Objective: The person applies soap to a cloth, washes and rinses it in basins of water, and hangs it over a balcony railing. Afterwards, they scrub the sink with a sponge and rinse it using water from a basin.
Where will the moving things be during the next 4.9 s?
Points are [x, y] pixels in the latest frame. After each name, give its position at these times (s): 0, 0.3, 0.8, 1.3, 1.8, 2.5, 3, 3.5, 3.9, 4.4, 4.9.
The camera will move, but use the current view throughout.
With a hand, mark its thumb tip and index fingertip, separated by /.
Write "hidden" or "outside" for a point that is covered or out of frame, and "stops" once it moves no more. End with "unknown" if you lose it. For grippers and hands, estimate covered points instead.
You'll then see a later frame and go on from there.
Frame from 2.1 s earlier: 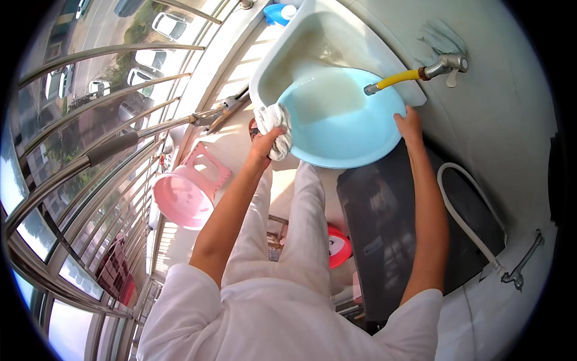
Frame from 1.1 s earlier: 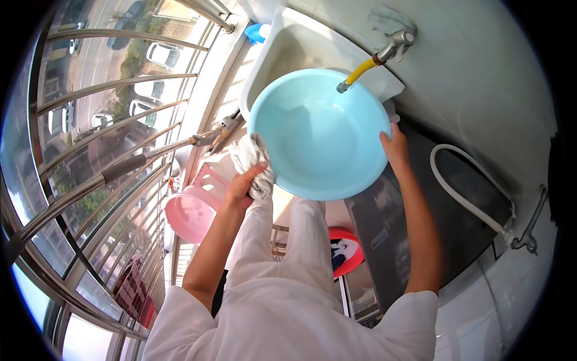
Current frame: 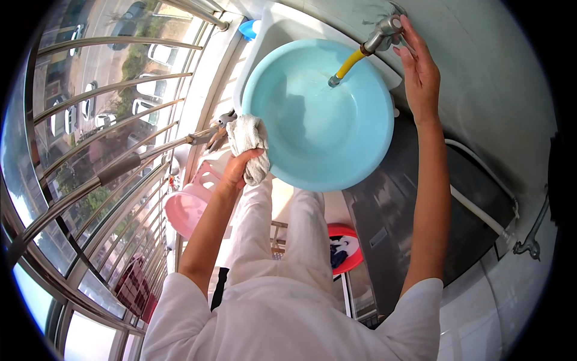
light blue plastic basin: [317, 116] [321, 145] [286, 108] [300, 92] [296, 94] [296, 126] [296, 127] [292, 120] [295, 131] [315, 111] [313, 83]
white cloth: [249, 145] [256, 179] [219, 127] [237, 133] [234, 134] [258, 167] [244, 154] [247, 151] [241, 152] [255, 102] [251, 73]
left hand: [258, 153]/[259, 144] [264, 183]/[265, 173] [227, 133]/[228, 125] [249, 148]/[243, 132] [246, 138]/[243, 130] [268, 169]/[265, 164] [253, 159]/[250, 154] [258, 157]/[256, 151] [248, 158]/[249, 152] [258, 111]/[258, 111] [252, 87]/[249, 78]
right hand: [398, 49]/[404, 23] [380, 154]/[390, 146] [342, 128]/[345, 121] [326, 87]/[326, 83] [283, 168]/[280, 153] [283, 190]/[286, 181] [330, 139]/[326, 123] [307, 118]/[304, 108] [352, 129]/[359, 117] [366, 130]/[375, 121] [347, 119]/[357, 113]

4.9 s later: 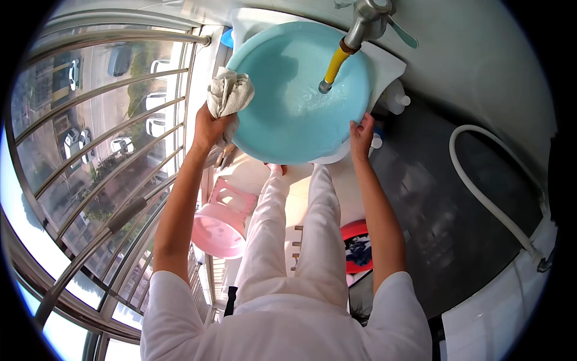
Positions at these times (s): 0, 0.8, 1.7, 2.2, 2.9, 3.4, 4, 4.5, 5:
light blue plastic basin: [300, 93] [298, 113] [228, 110] [208, 203] [488, 310] [492, 303] stops
white cloth: [229, 97] [235, 148] [210, 182] [194, 271] [447, 351] [314, 317] [212, 248] [222, 235] [215, 253]
left hand: [232, 113]/[229, 103] [242, 156]/[241, 144] [200, 187]/[194, 172] [190, 270]/[174, 266] [446, 358]/[454, 344] [322, 330]/[324, 311] [207, 258]/[212, 254] [216, 243]/[223, 239] [214, 245]/[218, 243]
right hand: [352, 121]/[362, 112] [395, 90]/[410, 70] [335, 104]/[371, 58] [357, 224]/[368, 205] [355, 286]/[356, 281] [342, 291]/[337, 275] [222, 244]/[222, 238] [227, 230]/[220, 225] [213, 262]/[212, 259]

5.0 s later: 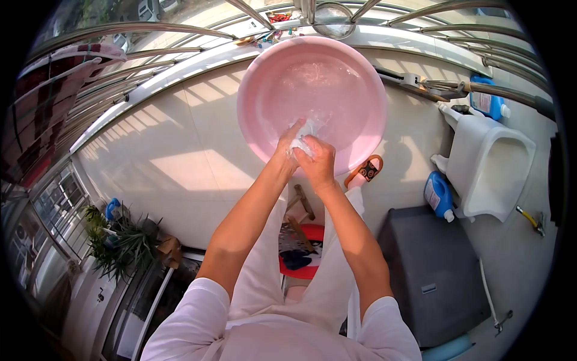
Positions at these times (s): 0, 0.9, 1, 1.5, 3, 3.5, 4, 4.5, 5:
white cloth: [304, 137] [310, 142] [310, 144] [314, 141] [324, 110] [327, 134] [317, 120] [314, 121] [315, 131]
left hand: [301, 120]/[310, 125] [317, 114]/[323, 116] [318, 117]/[323, 121] [296, 118]/[307, 125] [314, 134]/[315, 133] [299, 149]/[314, 153] [330, 159]/[324, 138] [304, 119]/[308, 127] [308, 119]/[313, 120]
right hand: [296, 149]/[302, 143] [302, 168]/[297, 153] [296, 167]/[297, 157] [323, 130]/[327, 126] [332, 123]/[332, 113] [325, 159]/[327, 147] [323, 130]/[332, 115] [319, 128]/[323, 111] [297, 139]/[305, 144]

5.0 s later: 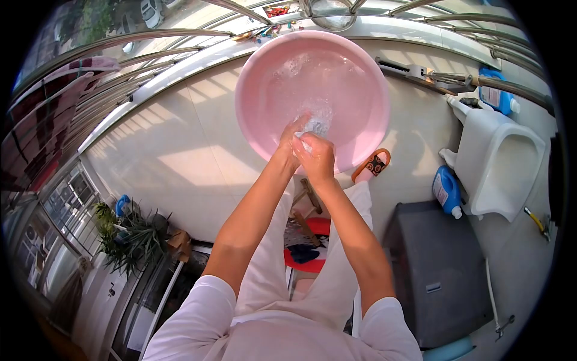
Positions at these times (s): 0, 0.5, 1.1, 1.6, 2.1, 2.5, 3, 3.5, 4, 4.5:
white cloth: [313, 129] [311, 115] [311, 135] [310, 123] [299, 205] [281, 151] [302, 108] [309, 153] [305, 117] [298, 137]
left hand: [307, 116]/[312, 117] [294, 109]/[288, 117] [311, 117]/[317, 125] [274, 123]/[280, 125] [228, 254]/[253, 248] [229, 140]/[240, 128] [289, 136]/[287, 132] [312, 144]/[311, 136] [295, 127]/[283, 122] [300, 116]/[310, 122]
right hand: [293, 139]/[301, 143] [330, 122]/[332, 107] [291, 149]/[299, 151] [339, 118]/[343, 116] [305, 151]/[308, 130] [309, 149]/[304, 119] [333, 127]/[336, 119] [324, 187]/[339, 164] [315, 124]/[317, 107] [282, 162]/[287, 155]

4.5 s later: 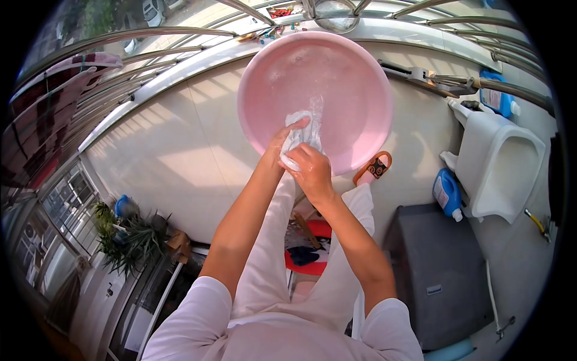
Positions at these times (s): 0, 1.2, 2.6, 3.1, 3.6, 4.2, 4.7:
white cloth: [301, 137] [310, 152] [308, 140] [312, 119] [314, 153] [314, 169] [321, 197]
left hand: [303, 117]/[313, 123] [317, 125]/[321, 126] [306, 120]/[314, 129] [292, 122]/[288, 127] [309, 150]/[319, 148] [326, 180]/[331, 171] [330, 197]/[339, 193]
right hand: [285, 162]/[290, 155] [291, 171]/[293, 168] [300, 142]/[308, 149] [332, 118]/[337, 110] [337, 168]/[347, 146] [306, 140]/[309, 136] [332, 173]/[302, 156]

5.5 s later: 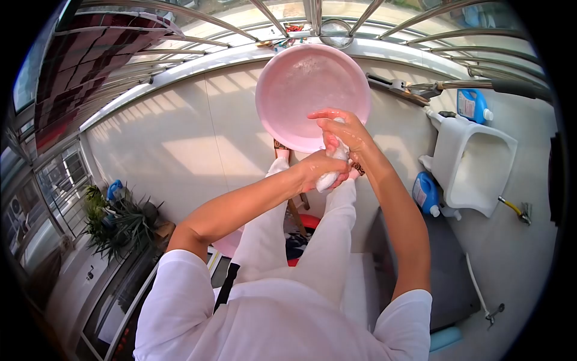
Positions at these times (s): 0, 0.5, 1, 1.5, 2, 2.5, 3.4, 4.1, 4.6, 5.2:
white cloth: [334, 164] [333, 143] [335, 149] [330, 164] [322, 188] [382, 317] [455, 291] [422, 358] outside [289, 353]
left hand: [352, 168]/[353, 164] [349, 152]/[336, 146] [348, 165]/[336, 156] [326, 176]/[320, 163] [299, 233]/[302, 184] [290, 247]/[306, 202] [446, 308]/[443, 303] [423, 347]/[423, 338] outside unknown
right hand: [321, 122]/[312, 120] [326, 115]/[322, 116] [331, 117]/[327, 119] [318, 111]/[311, 119] [376, 184]/[361, 165] outside [464, 294]/[458, 286] outside/[445, 360] unknown

